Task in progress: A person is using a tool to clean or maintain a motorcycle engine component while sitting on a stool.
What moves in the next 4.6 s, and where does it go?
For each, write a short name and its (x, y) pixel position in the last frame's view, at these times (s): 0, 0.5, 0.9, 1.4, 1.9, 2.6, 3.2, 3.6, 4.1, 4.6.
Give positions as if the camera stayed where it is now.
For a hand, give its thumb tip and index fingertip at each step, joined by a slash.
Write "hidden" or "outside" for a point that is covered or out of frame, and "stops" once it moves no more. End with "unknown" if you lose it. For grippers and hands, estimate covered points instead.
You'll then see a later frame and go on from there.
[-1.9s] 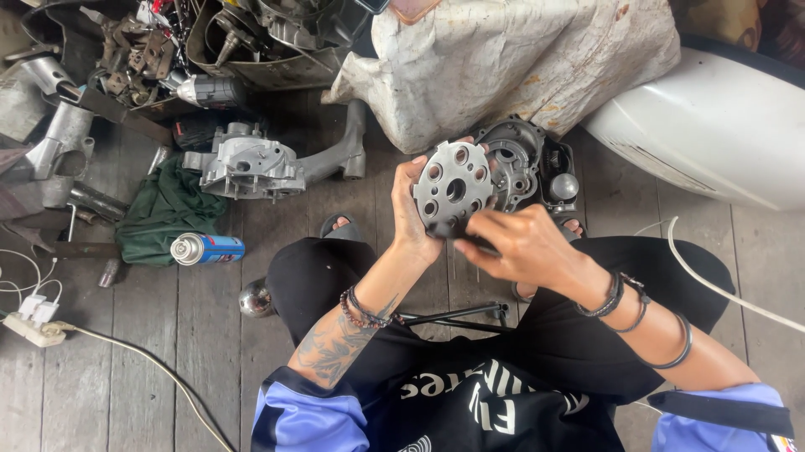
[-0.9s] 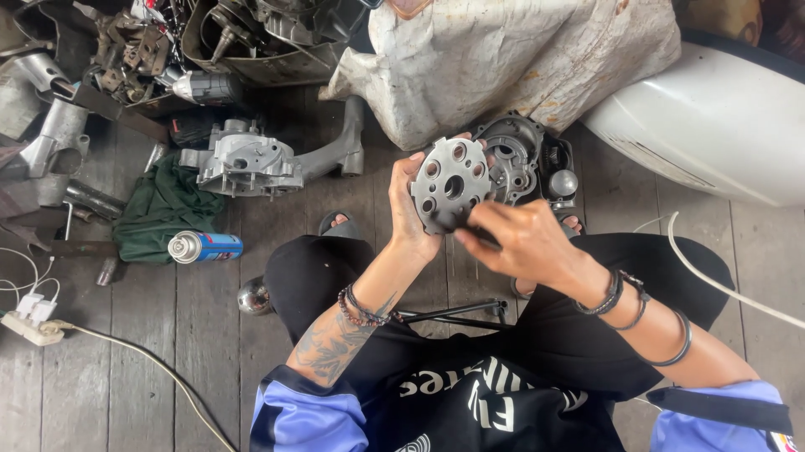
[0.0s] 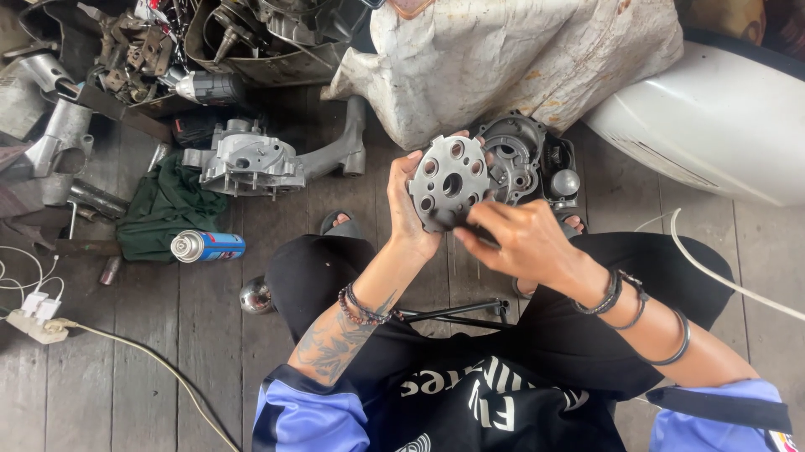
round metal clutch plate with holes: (450, 183) (451, 185) (453, 186) (456, 186) (450, 184) (452, 187) (452, 188) (457, 192) (474, 211) (476, 211)
long dark metal file: (479, 232) (480, 233) (467, 240) (465, 240) (472, 237) (471, 239) (485, 223) (529, 192) (545, 172) (537, 188)
left hand: (419, 155)/(464, 130) (419, 154)/(464, 130) (423, 156)/(466, 132) (434, 155)/(467, 133) (423, 152)/(461, 133) (423, 154)/(468, 134) (419, 154)/(469, 134) (432, 156)/(478, 139) (471, 172)/(499, 169) (474, 163)/(502, 168)
right hand: (462, 234)/(474, 231) (461, 231)/(475, 227) (456, 239)/(470, 237) (455, 241)/(467, 237) (460, 237)/(471, 232) (458, 239)/(472, 236) (467, 226)/(479, 223) (488, 196)/(497, 192) (493, 197)/(496, 179) (488, 200)/(495, 182)

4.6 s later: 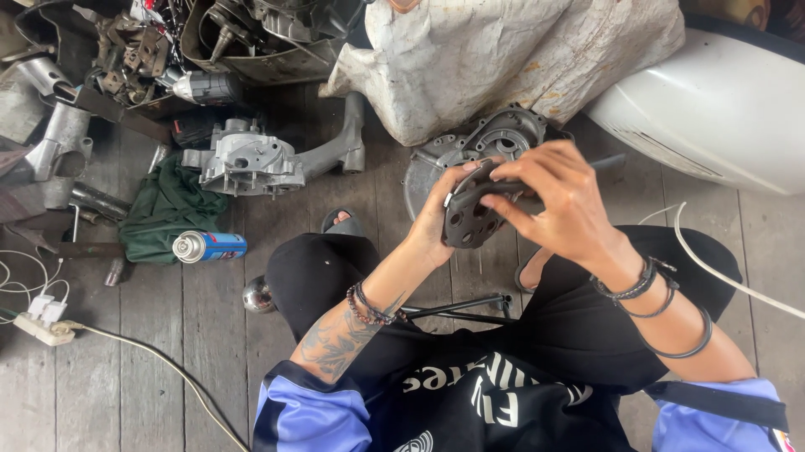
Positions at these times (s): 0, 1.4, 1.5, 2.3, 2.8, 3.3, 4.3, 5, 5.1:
round metal clutch plate with holes: (474, 206) (469, 198) (472, 199) (467, 196) (454, 207) (475, 166) (495, 195) stops
long dark metal file: (535, 182) (505, 192) (509, 196) (502, 191) (499, 196) (531, 165) (601, 138) (592, 139) (590, 135)
left hand: (471, 158)/(500, 162) (467, 167)/(490, 145) (474, 169)/(497, 145) (461, 165)/(485, 148) (450, 170)/(472, 160) (464, 113)/(498, 108) (504, 139)/(529, 149) (513, 153)/(531, 167) (508, 149)/(525, 164)
right hand: (486, 195)/(492, 176) (474, 208)/(490, 199) (475, 215)/(490, 206) (475, 208)/(493, 203) (469, 212)/(487, 202) (499, 170)/(511, 160) (520, 179)/(554, 149) (503, 198)/(540, 160) (503, 189)/(539, 154)

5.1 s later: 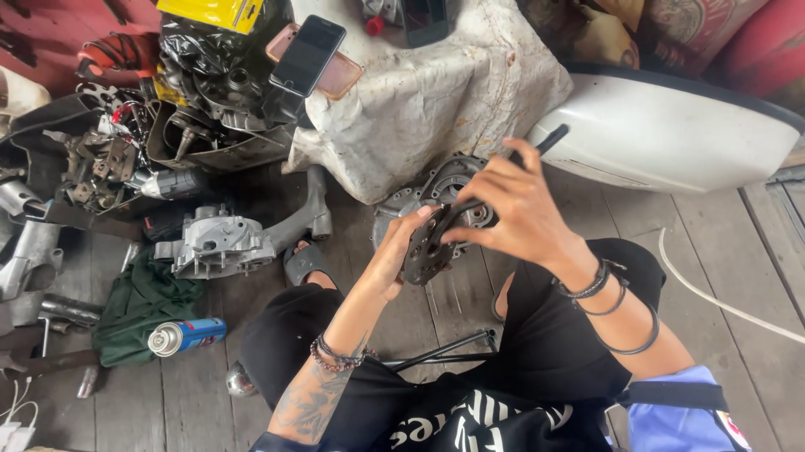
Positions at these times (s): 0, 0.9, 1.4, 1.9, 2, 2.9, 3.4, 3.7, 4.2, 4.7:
long dark metal file: (498, 180) (500, 179) (518, 168) (520, 169) (520, 170) (500, 196) stops
left hand: (433, 203)/(456, 210) (438, 204)/(453, 208) (439, 203)/(456, 208) (433, 204)/(455, 208) (433, 206)/(456, 209) (434, 200)/(459, 206) (429, 205)/(458, 200) (427, 204)/(458, 200) (428, 199)/(457, 213) (422, 203)/(461, 195)
right hand: (439, 235)/(462, 202) (442, 237)/(464, 203) (454, 216)/(479, 186) (460, 206)/(485, 183) (460, 208)/(485, 184) (454, 214)/(474, 194) (453, 214)/(475, 197) (455, 213)/(477, 197) (452, 221)/(473, 204) (456, 214)/(478, 199)

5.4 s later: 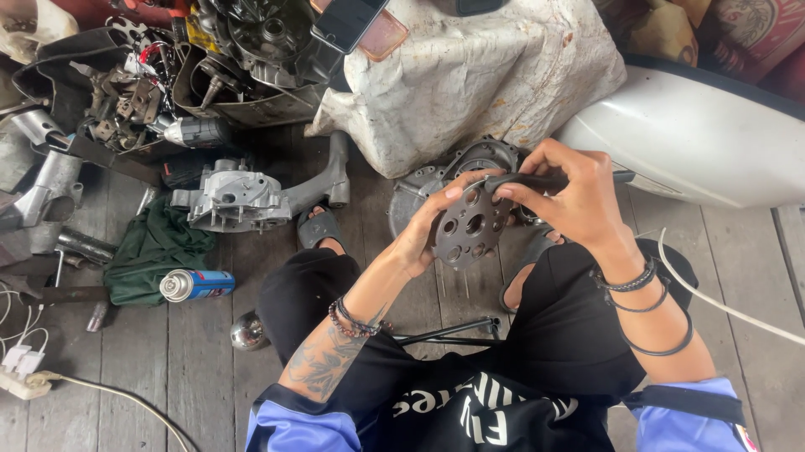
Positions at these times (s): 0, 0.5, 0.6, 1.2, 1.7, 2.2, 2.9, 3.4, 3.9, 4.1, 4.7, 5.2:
round metal clutch plate with holes: (472, 222) (475, 220) (476, 220) (485, 221) (490, 218) (483, 219) (492, 223) (492, 221) (483, 217) (482, 219) (477, 220) (473, 224)
long dark metal file: (548, 182) (551, 186) (549, 187) (555, 178) (560, 179) (556, 185) (548, 214) (539, 234) (517, 240) (518, 237) (511, 239) (507, 243)
left hand: (460, 185)/(500, 170) (455, 191)/(496, 163) (453, 190)/(495, 163) (454, 217)/(488, 185) (431, 224)/(489, 149) (439, 224)/(495, 159) (469, 225)/(508, 167) (481, 245)/(500, 159) (479, 232)/(493, 154) (480, 230)/(498, 156) (469, 220)/(504, 160) (466, 218)/(503, 162)
right hand: (500, 186)/(526, 177) (499, 187)/(520, 180) (498, 189)/(519, 181) (509, 175)/(530, 172) (515, 176)/(536, 171) (525, 177)/(529, 169) (523, 203)/(526, 192) (519, 201)/(519, 164) (501, 209)/(500, 177) (506, 201)/(509, 168) (498, 206)/(504, 175) (493, 209)/(499, 178)

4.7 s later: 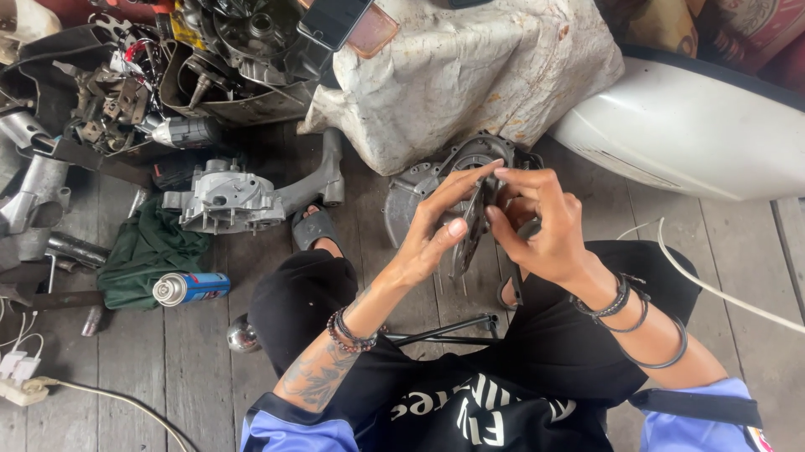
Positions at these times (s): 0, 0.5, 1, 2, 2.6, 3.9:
long dark metal file: (507, 244) (502, 247) (501, 248) (505, 246) (492, 221) (563, 181)
left hand: (462, 228)/(498, 162) (459, 225)/(497, 165) (468, 235)/(496, 165) (468, 246)/(490, 170) (468, 241)/(490, 166) (469, 251)/(492, 175)
right hand: (493, 209)/(498, 177) (487, 212)/(493, 181) (484, 214)/(491, 184) (488, 214)/(489, 182) (482, 220)/(480, 190) (511, 204)/(507, 191)

